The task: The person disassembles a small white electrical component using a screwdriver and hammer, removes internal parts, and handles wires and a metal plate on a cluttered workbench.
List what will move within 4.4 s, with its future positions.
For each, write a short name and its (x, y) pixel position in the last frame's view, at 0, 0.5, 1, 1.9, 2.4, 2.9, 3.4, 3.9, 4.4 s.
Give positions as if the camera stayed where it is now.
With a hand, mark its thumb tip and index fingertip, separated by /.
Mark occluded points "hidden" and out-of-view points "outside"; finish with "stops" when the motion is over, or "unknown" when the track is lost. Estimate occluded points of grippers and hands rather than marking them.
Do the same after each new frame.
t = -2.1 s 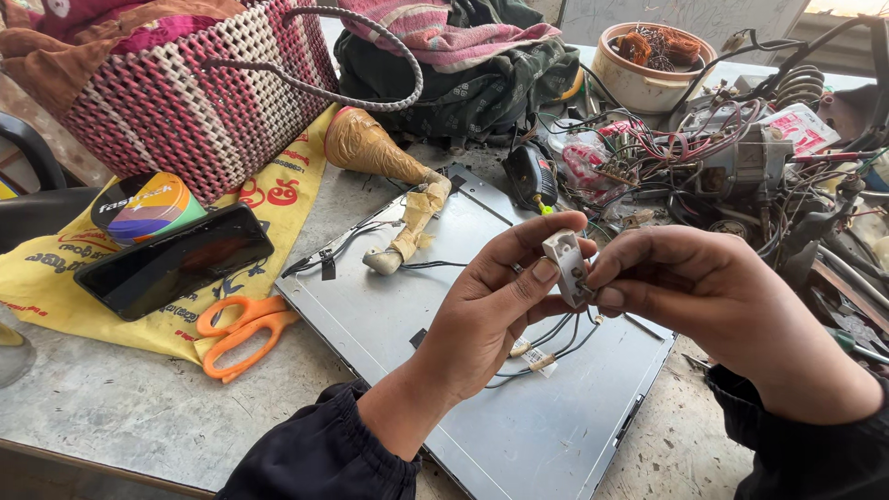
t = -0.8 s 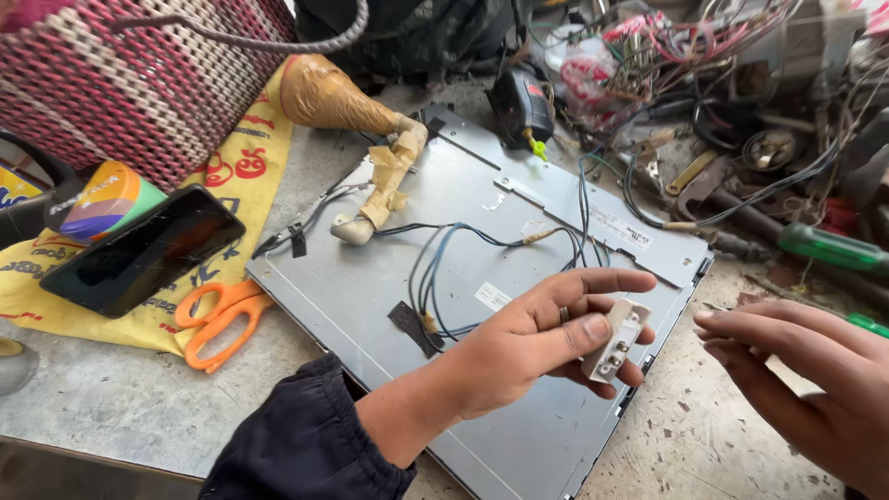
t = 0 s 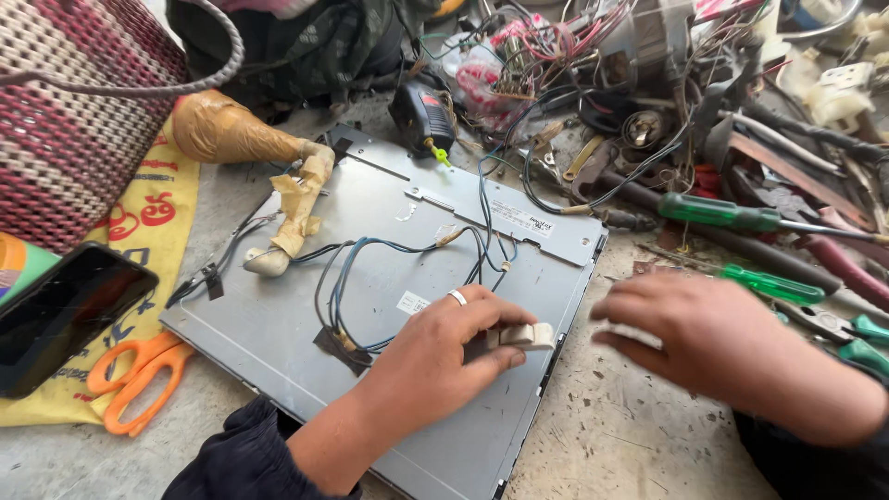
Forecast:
small white ceramic fuse block: (525, 336) (511, 291) (484, 295) (479, 319) (599, 387) (627, 383) (614, 392) (617, 400) (635, 424)
claw hammer with dark handle: (708, 232) (708, 232) (708, 232) (708, 232) (706, 214) (740, 183) (770, 155) (846, 220) (877, 386)
left hand: (518, 359)/(526, 329) (512, 312)/(516, 281) (483, 312)/(494, 281) (475, 345)/(492, 310) (587, 415)/(590, 378) (606, 412)/(602, 361) (598, 418)/(575, 386) (591, 418)/(600, 376) (627, 435)/(621, 398)
right hand: (606, 348)/(601, 319) (597, 280)/(588, 243) (585, 238)/(652, 125) outside (720, 228)/(724, 224) unknown

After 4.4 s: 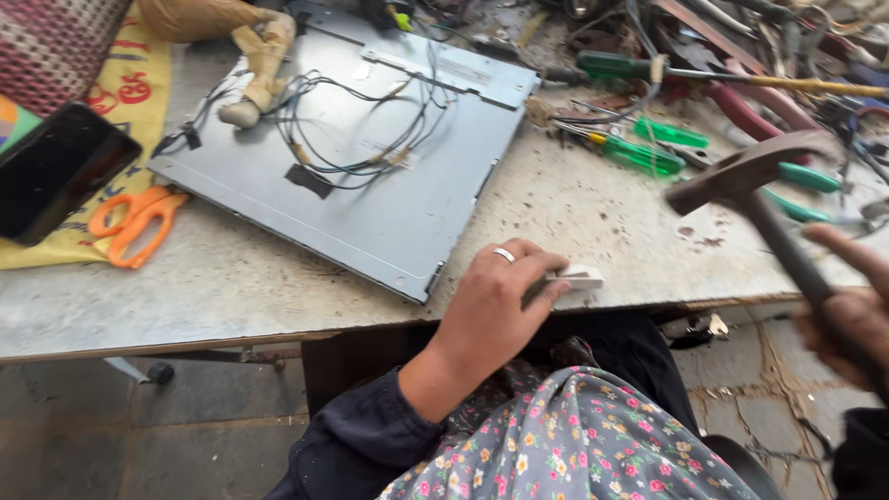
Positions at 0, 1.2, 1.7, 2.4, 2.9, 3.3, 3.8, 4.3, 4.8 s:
small white ceramic fuse block: (574, 279) (571, 239) (565, 238) (551, 246) (561, 233) (549, 229) (524, 218) (525, 230) (532, 224)
claw hammer with dark handle: (785, 250) (774, 268) (824, 263) (664, 272) (727, 258) (712, 215) (730, 223) stops
left hand: (567, 288)/(563, 259) (568, 256)/(560, 214) (564, 255)/(557, 213) (561, 257)/(549, 209) (553, 247)/(553, 217) (538, 224)/(537, 216) (510, 217)/(517, 187) (508, 228)/(529, 192) (524, 238)/(531, 202)
right hand: (804, 301)/(821, 235) (756, 329)/(776, 268) (762, 342)/(792, 277) (683, 340)/(686, 281) (725, 299)/(735, 240) (699, 229)/(688, 187) (533, 295)/(525, 269) (549, 249)/(546, 219) (548, 247)/(555, 225)

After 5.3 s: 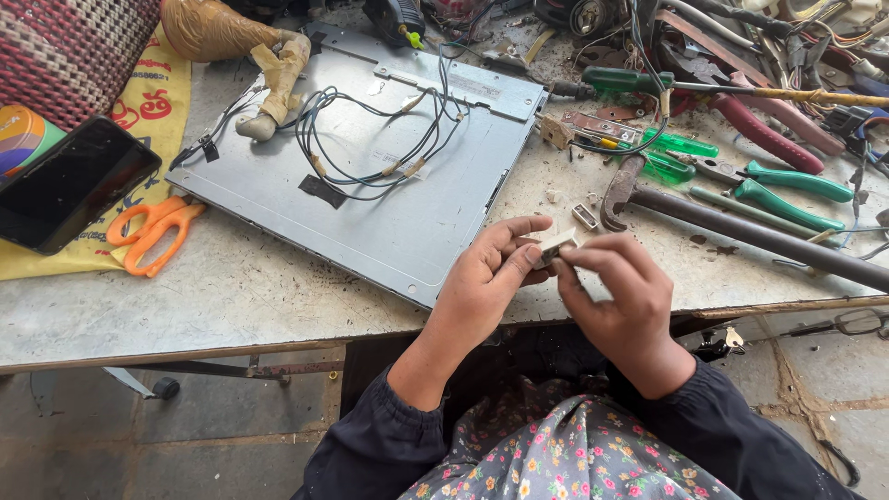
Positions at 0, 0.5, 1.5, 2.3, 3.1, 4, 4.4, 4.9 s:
claw hammer with dark handle: (743, 232) (743, 232) (743, 232) (739, 222) (723, 249) (783, 218) stops
tiny metal terminal with screw: hidden hidden hidden hidden hidden hidden (575, 201) (534, 162)
left hand: (534, 249)/(546, 221) (541, 249)/(549, 223) (558, 263)/(547, 233) (556, 270)/(558, 232) (554, 274)/(535, 202) (551, 263)/(554, 227) (527, 232)/(532, 186) (533, 177)/(531, 147)
right hand: (562, 259)/(572, 249) (565, 257)/(576, 247) (598, 245)/(593, 216) (681, 214)/(687, 181) (705, 271)/(685, 234) (666, 214)/(659, 194) (574, 215)/(570, 202) (541, 168)/(540, 156)

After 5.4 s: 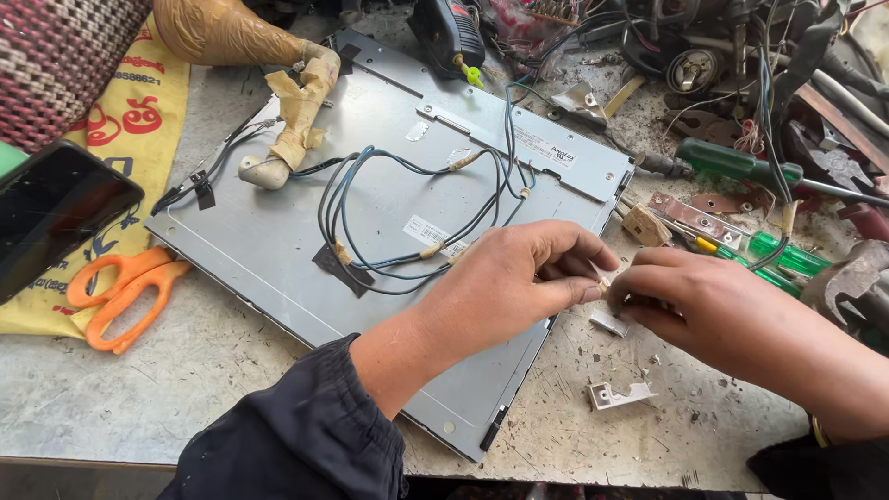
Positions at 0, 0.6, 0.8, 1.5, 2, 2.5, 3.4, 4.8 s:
tiny metal terminal with screw: (607, 282) (597, 286) (593, 281) (587, 269) (605, 260) (602, 272) (601, 268) hidden
left hand: (594, 290)/(605, 271) (586, 293)/(586, 282) (581, 286)/(576, 276) (569, 270)/(571, 267) (594, 267)/(599, 253) (591, 277)/(598, 265) (583, 278)/(572, 276) (655, 219)/(669, 200)
right hand: (631, 328)/(619, 297) (615, 290)/(600, 275) (608, 290)/(600, 275) (606, 276)/(586, 264) (624, 273)/(614, 251) (608, 288)/(619, 262) (613, 278)/(607, 254) (638, 123)/(636, 105)

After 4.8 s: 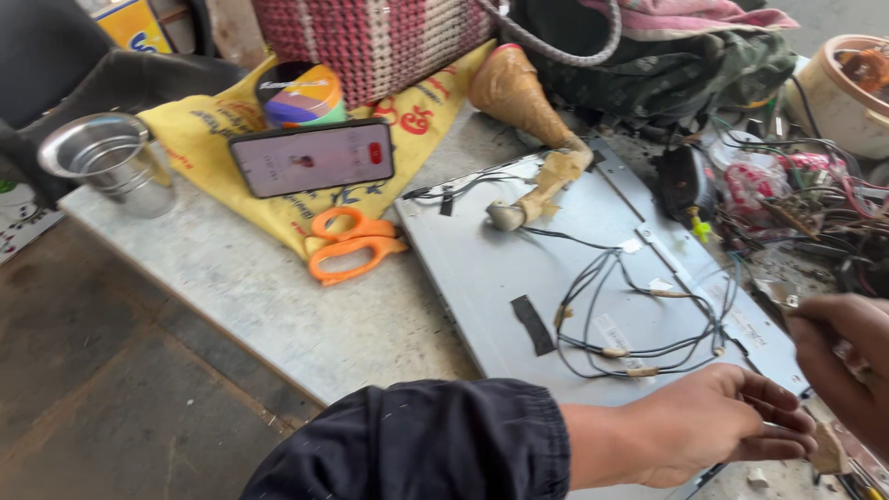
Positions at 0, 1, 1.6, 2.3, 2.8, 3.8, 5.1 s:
tiny metal terminal with screw: hidden hidden (745, 453) (741, 478) (733, 477) (722, 484) (730, 483)
left hand: (767, 425)/(790, 415) (727, 383)/(751, 395) (722, 446)/(763, 424) (751, 477)/(799, 457) (743, 475)/(781, 457) (733, 478)/(779, 469) (732, 477)/(774, 469)
right hand: (795, 329)/(799, 312) (849, 359)/(846, 334) (737, 488)/(761, 452) outside/(735, 471) outside/(730, 476) outside/(703, 471) (728, 497)/(693, 467)

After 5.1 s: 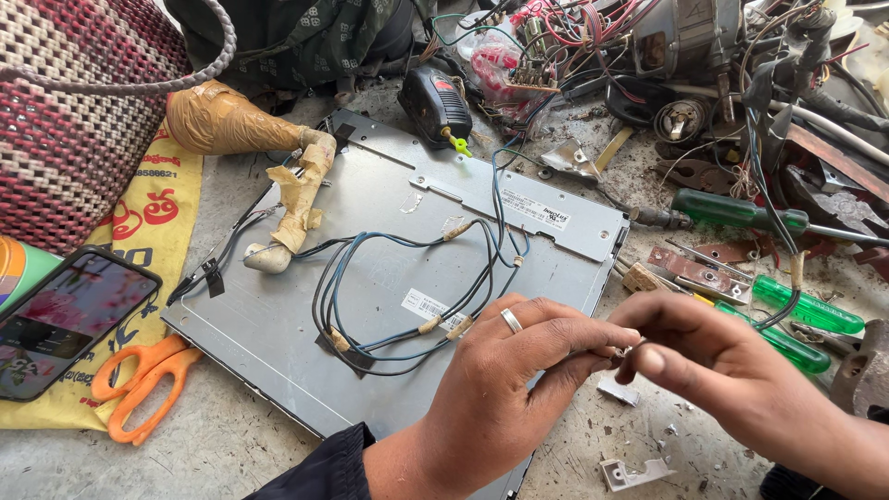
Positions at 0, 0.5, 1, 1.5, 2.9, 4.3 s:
left hand: (603, 361)/(624, 337) (602, 363)/(620, 334) (602, 362)/(621, 336) (606, 365)/(619, 332) (585, 337)/(605, 317) (600, 298)/(612, 248)
right hand: (641, 356)/(611, 343) (628, 369)/(609, 343) (637, 363)/(616, 348) (641, 354)/(612, 342) (694, 283)/(665, 237) outside

